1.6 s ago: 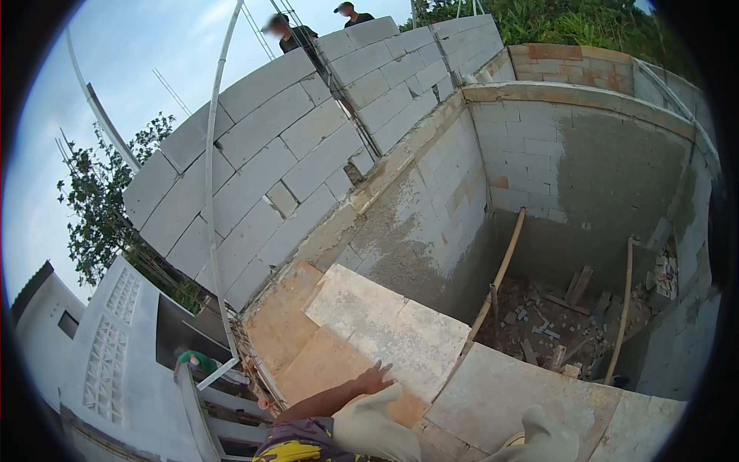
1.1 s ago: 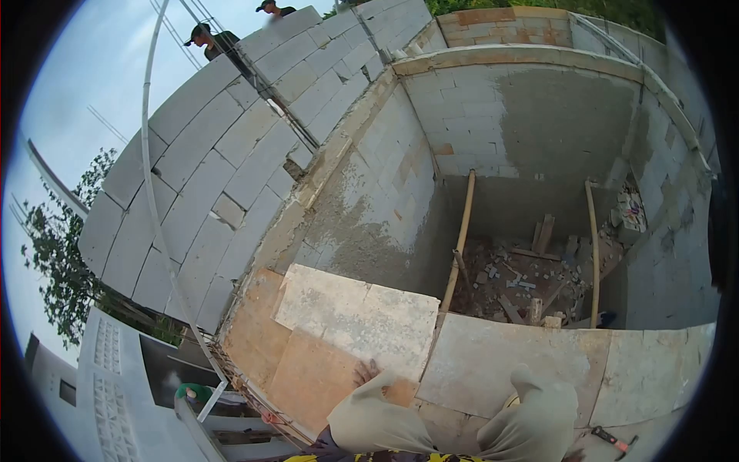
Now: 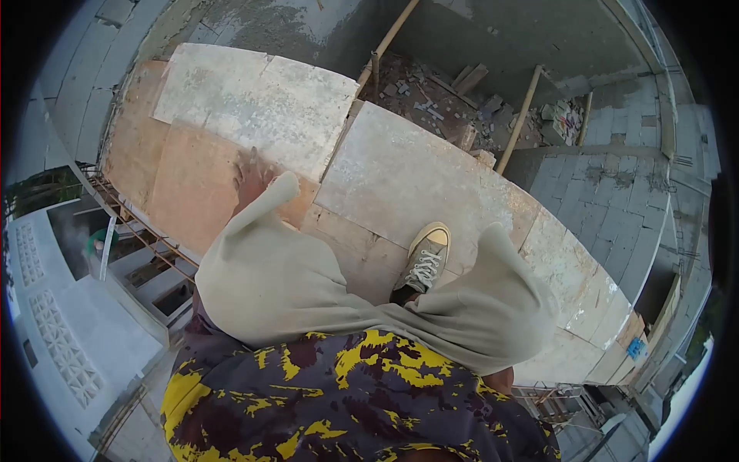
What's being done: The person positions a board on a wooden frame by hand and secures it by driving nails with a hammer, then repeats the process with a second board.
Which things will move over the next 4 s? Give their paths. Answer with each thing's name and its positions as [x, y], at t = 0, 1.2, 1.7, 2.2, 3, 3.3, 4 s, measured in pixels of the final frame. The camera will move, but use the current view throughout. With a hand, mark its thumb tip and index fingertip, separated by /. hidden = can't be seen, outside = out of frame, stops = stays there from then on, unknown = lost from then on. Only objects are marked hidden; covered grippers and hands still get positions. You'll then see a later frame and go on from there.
claw hammer with orange and black handle: hidden [271, 95] [332, 93] [268, 113] [287, 6] [256, 76] [166, 73]
left hand: [267, 166]/[247, 150] [248, 162]/[228, 151] [246, 162]/[228, 151] unknown
right hand: [556, 275]/[551, 279] [325, 102]/[320, 83] [382, 100]/[375, 83] [310, 96]/[302, 91] [320, 23]/[326, 13] [300, 66]/[301, 56] [180, 55]/[192, 48]

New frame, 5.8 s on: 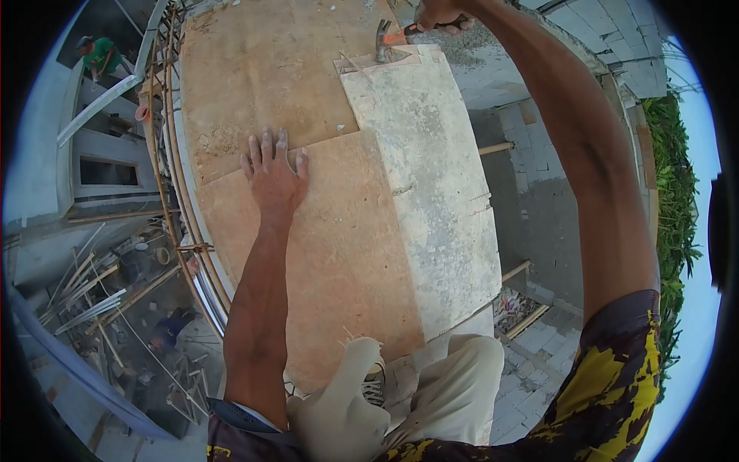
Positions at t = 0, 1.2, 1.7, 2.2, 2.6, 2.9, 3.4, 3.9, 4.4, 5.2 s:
claw hammer with orange and black handle: [406, 33] hidden [423, 38] [523, 220] [543, 299] [537, 288] [520, 310] [538, 291] [543, 272] [551, 239]

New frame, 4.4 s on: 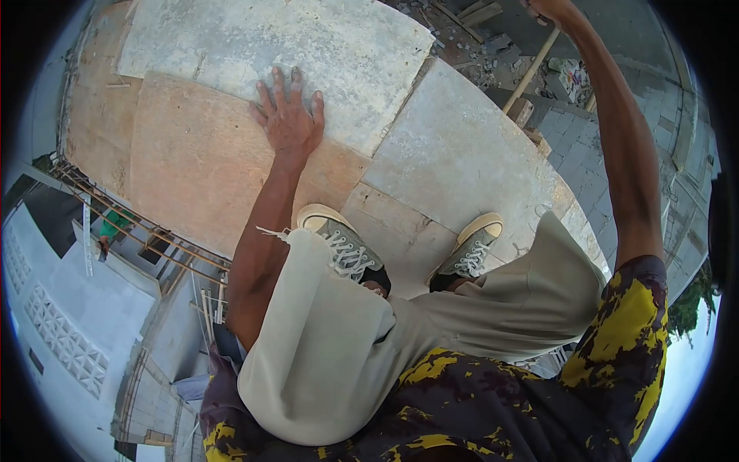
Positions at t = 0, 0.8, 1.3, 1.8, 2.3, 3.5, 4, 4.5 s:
left hand: [317, 96]/[296, 71] [293, 83]/[264, 60] [272, 76]/[237, 61] [277, 75]/[240, 61] [278, 75]/[242, 61] [280, 75]/[243, 57] [276, 77]/[239, 61] [276, 77]/[236, 63]
right hand: outside/[515, 3] outside outside outside outside [522, 19]/[520, 4] outside outside

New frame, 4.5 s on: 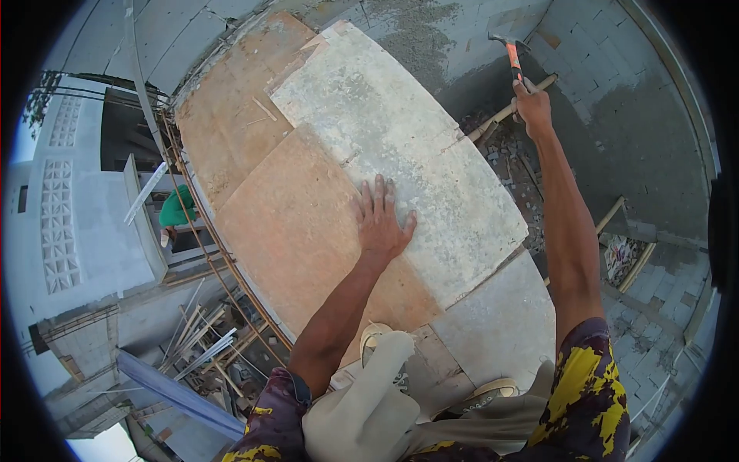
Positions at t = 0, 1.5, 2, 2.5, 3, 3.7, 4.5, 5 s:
claw hammer with orange and black handle: [515, 65] [614, 187] [607, 197] [586, 201] [547, 123] [248, 73] [232, 131] [419, 169]
right hand: [508, 83]/[506, 82] [607, 223]/[611, 208] [601, 235]/[613, 217] [590, 237]/[598, 213] [574, 163]/[572, 141] [277, 60]/[267, 54] [254, 110]/[253, 112] [475, 96]/[474, 80]

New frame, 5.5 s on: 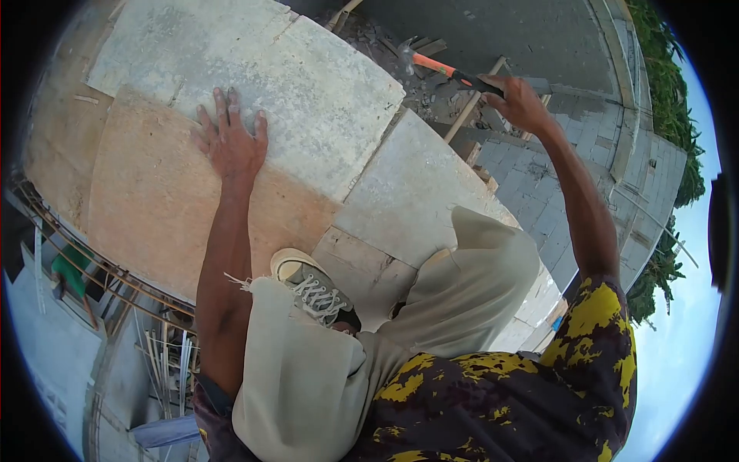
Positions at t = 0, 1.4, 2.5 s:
claw hammer with orange and black handle: [448, 72] [453, 260] [456, 257]
left hand: [257, 115]/[232, 91] [367, 78]/[367, 51] [404, 78]/[381, 80]
right hand: [483, 95]/[479, 72] [461, 291]/[471, 276] [467, 266]/[476, 255]

